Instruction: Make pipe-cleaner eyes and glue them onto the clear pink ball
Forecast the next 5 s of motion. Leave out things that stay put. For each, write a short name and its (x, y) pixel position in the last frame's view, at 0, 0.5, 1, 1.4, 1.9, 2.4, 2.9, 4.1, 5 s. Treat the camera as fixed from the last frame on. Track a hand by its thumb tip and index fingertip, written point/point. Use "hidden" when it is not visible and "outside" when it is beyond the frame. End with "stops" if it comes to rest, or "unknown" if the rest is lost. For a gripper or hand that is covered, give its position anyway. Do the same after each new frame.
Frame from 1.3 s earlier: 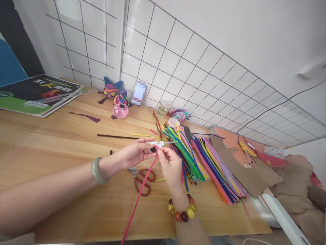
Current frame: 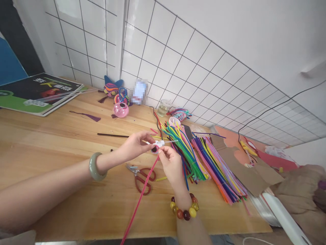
pipe-cleaner eye coil with long pink tail: (155, 150) (152, 151) (152, 149) (152, 149) (153, 148) (154, 150) (153, 150) (149, 144) (144, 133)
left hand: (156, 145)/(157, 135) (156, 148)/(156, 139) (154, 145)/(155, 134) (155, 144)/(155, 133) (155, 143)/(154, 133) (155, 145)/(156, 137) (155, 145)/(156, 136) (153, 140)/(154, 130) (146, 128)/(148, 119)
right hand: (160, 150)/(157, 150) (158, 151)/(155, 151) (158, 151)/(155, 152) (158, 151)/(156, 152) (159, 150)/(157, 150) (158, 151)/(157, 152) (158, 151)/(156, 152) (157, 151)/(154, 156) (163, 144)/(164, 152)

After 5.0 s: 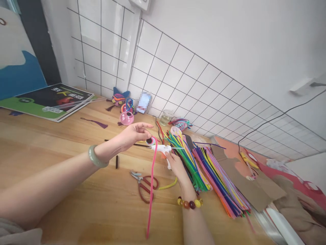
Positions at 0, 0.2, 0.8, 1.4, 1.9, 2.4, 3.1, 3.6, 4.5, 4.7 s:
pipe-cleaner eye coil with long pink tail: (150, 141) (147, 138) (142, 142) (141, 144) stops
white hot glue gun: (165, 150) (176, 146) (175, 153) (172, 157) stops
left hand: (152, 136)/(154, 128) (150, 133)/(151, 125) (146, 137)/(149, 129) (145, 141)/(151, 134) stops
right hand: (166, 153)/(166, 161) (176, 151)/(173, 153) (167, 159)/(162, 161) (166, 161)/(164, 159) stops

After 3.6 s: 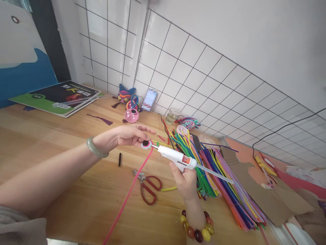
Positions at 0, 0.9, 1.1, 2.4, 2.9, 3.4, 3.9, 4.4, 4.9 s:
pipe-cleaner eye coil with long pink tail: (146, 144) (146, 144) (146, 144) (146, 145) (146, 143) (149, 144) (156, 150) (158, 152) (160, 152)
white hot glue gun: (177, 159) (177, 159) (177, 159) (178, 159) (182, 156) (164, 158) (158, 158) stops
left hand: (150, 139)/(156, 133) (150, 139)/(156, 133) (150, 139)/(156, 133) (150, 139)/(157, 133) (149, 138)/(155, 131) (152, 138)/(157, 131) (160, 145)/(161, 135) (161, 147)/(162, 135) (163, 146)/(161, 134)
right hand: (171, 162)/(169, 160) (170, 162)/(169, 159) (171, 162)/(169, 160) (171, 162)/(171, 160) (178, 161)/(175, 163) (168, 157)/(170, 163) (163, 157)/(158, 159) stops

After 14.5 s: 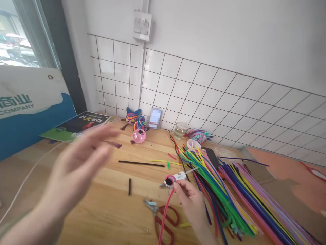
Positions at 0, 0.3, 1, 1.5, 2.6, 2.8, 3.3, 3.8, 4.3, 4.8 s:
pipe-cleaner eye coil with long pink tail: (170, 181) (168, 184) (167, 188) (166, 188) (165, 191) (165, 191) (165, 191) (162, 193) stops
left hand: (118, 160)/(121, 145) (163, 181)/(164, 174) (170, 189)/(164, 181) (171, 191)/(164, 182) (168, 190)/(166, 186) (168, 190)/(165, 184) (168, 191)/(165, 179) (167, 197)/(163, 187) (167, 201)/(166, 194) (166, 182)/(159, 190)
right hand: (174, 184)/(173, 188) (173, 186)/(171, 192) (171, 187)/(169, 194) (170, 187)/(169, 196) (169, 187)/(168, 196) (169, 187)/(168, 196) (168, 189)/(168, 197) (166, 191)/(165, 198) stops

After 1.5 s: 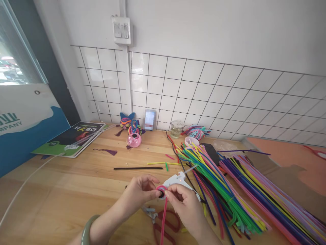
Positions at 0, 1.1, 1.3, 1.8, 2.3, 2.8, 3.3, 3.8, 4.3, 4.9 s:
pipe-cleaner eye coil with long pink tail: (161, 192) (161, 195) (161, 195) (161, 195) (159, 198) (158, 199) (157, 199) (159, 196) stops
left hand: (165, 195)/(160, 185) (162, 194)/(162, 190) (162, 194)/(161, 187) (162, 195)/(161, 182) (163, 202)/(159, 191) (163, 206)/(162, 198) (160, 186)/(155, 195) (160, 188)/(155, 194) (160, 188)/(156, 195) (161, 190)/(158, 191)
right hand: (165, 191)/(166, 199) (165, 191)/(165, 200) (165, 191)/(165, 200) (165, 192)/(166, 201) (163, 195)/(163, 203) (162, 197)/(163, 206) (162, 196)/(163, 205) (163, 193)/(166, 203) stops

